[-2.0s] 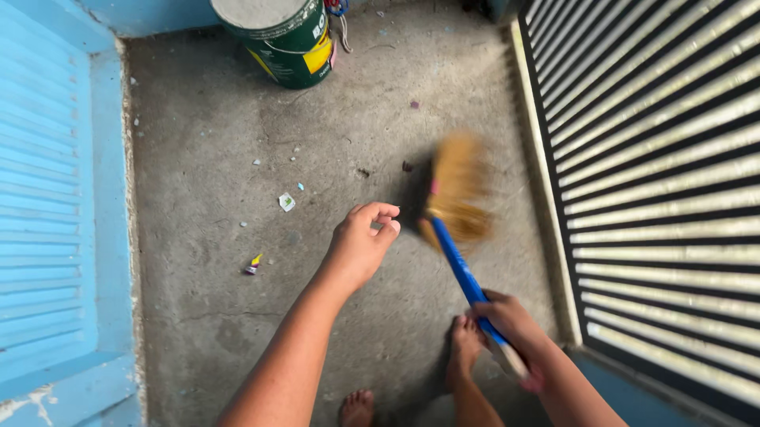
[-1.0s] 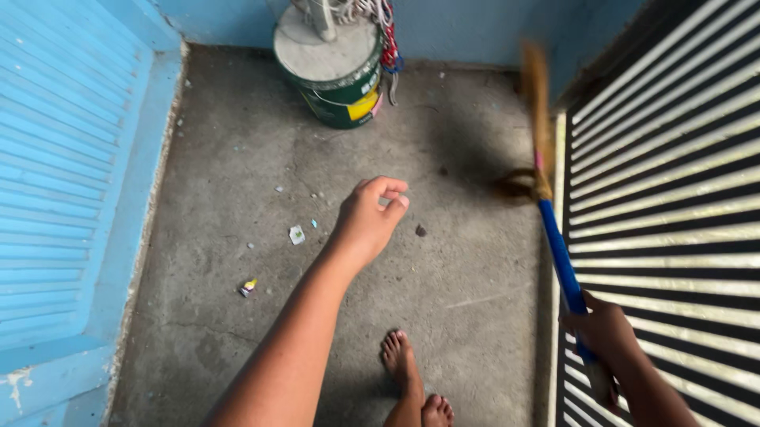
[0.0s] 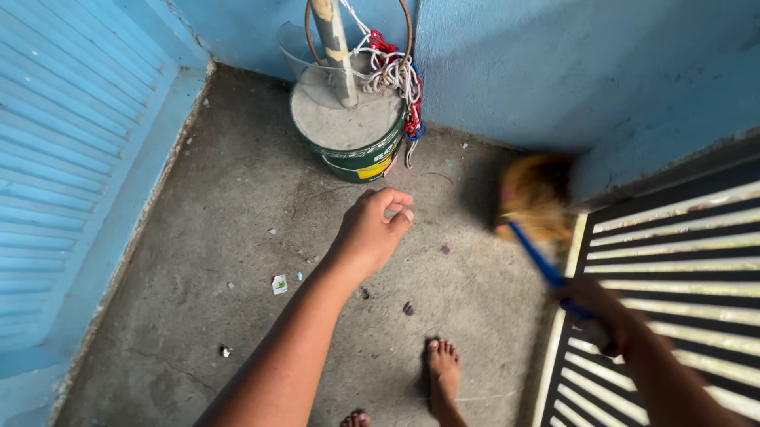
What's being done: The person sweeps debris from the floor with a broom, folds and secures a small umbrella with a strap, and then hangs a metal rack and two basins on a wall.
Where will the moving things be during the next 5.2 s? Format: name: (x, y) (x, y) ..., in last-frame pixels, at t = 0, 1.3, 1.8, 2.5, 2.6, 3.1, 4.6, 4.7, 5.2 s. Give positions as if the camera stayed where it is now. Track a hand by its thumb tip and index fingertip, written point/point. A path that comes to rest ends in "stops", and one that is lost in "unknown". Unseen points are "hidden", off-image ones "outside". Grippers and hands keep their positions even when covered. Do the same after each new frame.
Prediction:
straw broom with blue handle: (522, 237) (534, 228) (550, 216) (464, 251) (512, 228) (368, 344) outside outside outside
left hand: (410, 216)/(407, 202) (438, 182)/(432, 171) (441, 184)/(434, 173) (382, 194)/(376, 183) (367, 207)/(359, 195) (225, 348)/(220, 333) outside outside outside
right hand: (566, 299)/(557, 301) (625, 340)/(620, 310) (594, 311)/(596, 291) (534, 326)/(533, 314) (544, 313)/(546, 296) outside outside outside outside

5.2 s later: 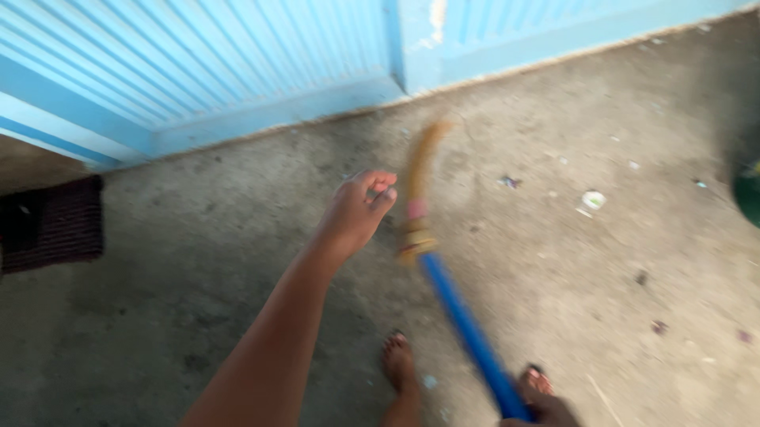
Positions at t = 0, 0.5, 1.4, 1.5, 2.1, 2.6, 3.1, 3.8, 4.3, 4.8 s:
straw broom with blue handle: (432, 268) (366, 228) (541, 183) (604, 208) (590, 142) (658, 124) (638, 63) (721, 35) outside outside
left hand: (391, 194)/(389, 179) (313, 186)/(315, 176) (564, 121)/(559, 113) (588, 123)/(583, 115) (704, 77)/(695, 73) (653, 24)/(645, 23) outside outside outside outside
right hand: (504, 412)/(506, 369) (403, 281)/(402, 276) (560, 253)/(556, 256) (625, 281)/(619, 285) (638, 268)/(614, 250) (636, 171)/(626, 177) (647, 117)/(626, 123) (725, 85)/(707, 93) outside/(759, 70) outside

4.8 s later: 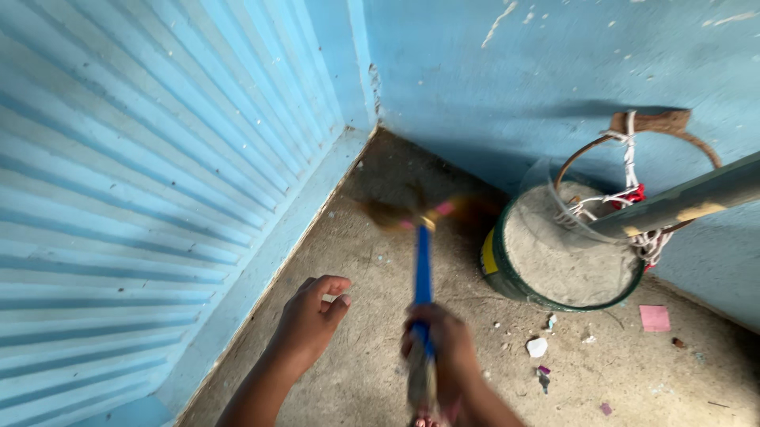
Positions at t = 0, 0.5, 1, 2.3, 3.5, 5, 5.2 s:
straw broom with blue handle: (424, 242) (428, 291) (369, 337) outside outside outside outside
left hand: (349, 299)/(346, 286) (360, 328)/(357, 312) (312, 414)/(311, 388) outside outside outside outside
right hand: (420, 304)/(414, 308) (436, 328)/(430, 341) (403, 417)/(387, 410) outside outside outside outside

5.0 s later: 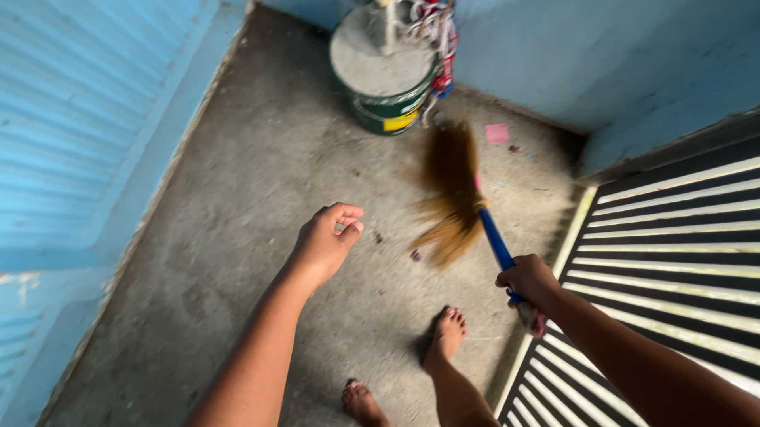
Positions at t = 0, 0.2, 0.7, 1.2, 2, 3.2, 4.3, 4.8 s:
straw broom with blue handle: (487, 222) (471, 200) (398, 229) (459, 190) (556, 161) (577, 153) (654, 104) (647, 102)
left hand: (359, 226)/(357, 214) (385, 190)/(382, 177) (384, 172)/(382, 159) (413, 163)/(411, 151) (426, 132)/(426, 120) (437, 111)/(439, 102) (509, 91)/(509, 81) (528, 85)/(525, 75)
right hand: (494, 281)/(500, 278) (501, 299)/(507, 278) (425, 273)/(424, 274) (507, 292)/(498, 275) (610, 257)/(604, 243) (595, 220)/(597, 220) (727, 117)/(724, 125) (733, 71)/(724, 90)

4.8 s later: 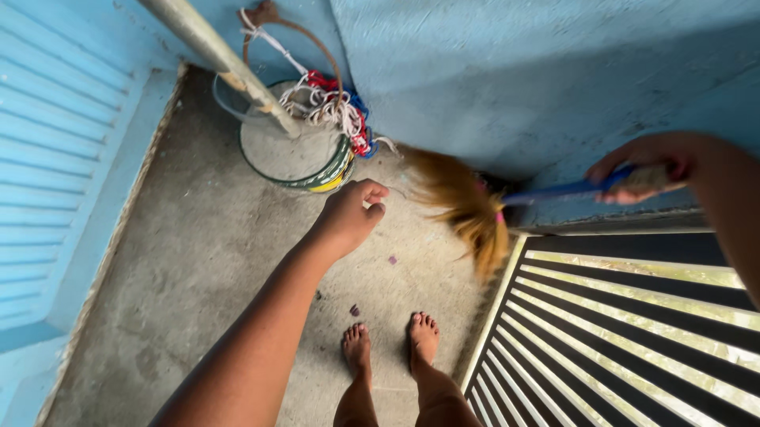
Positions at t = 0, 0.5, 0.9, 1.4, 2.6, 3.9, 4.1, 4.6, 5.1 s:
straw broom with blue handle: (517, 199) (524, 178) (506, 218) hidden hidden hidden hidden hidden hidden
left hand: (381, 209)/(382, 195) (357, 211)/(354, 197) (238, 274)/(236, 254) outside outside outside outside outside outside
right hand: (590, 174)/(588, 187) (617, 100)/(611, 118) (367, 211)/(368, 208) outside outside outside outside outside outside

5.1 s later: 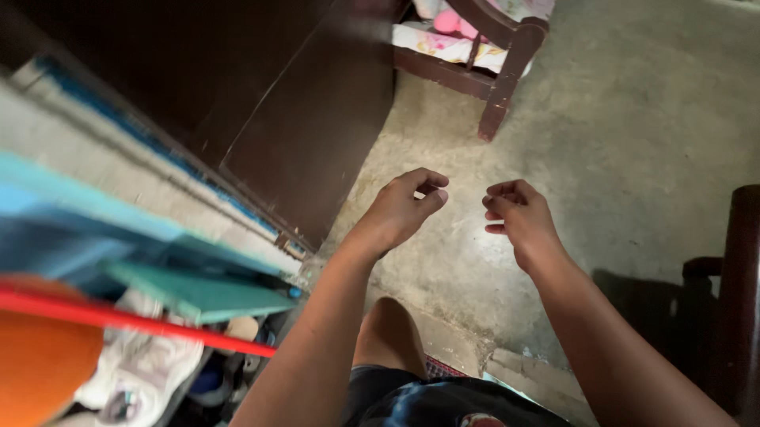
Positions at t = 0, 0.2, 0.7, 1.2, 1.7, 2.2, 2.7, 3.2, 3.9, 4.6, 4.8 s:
left hand: (443, 191)/(442, 180) (460, 136)/(460, 130) (585, 16)/(588, 17) outside outside outside outside outside outside outside outside
right hand: (488, 197)/(489, 191) (503, 158)/(505, 155) (614, 84)/(612, 86) outside outside outside outside outside outside outside outside

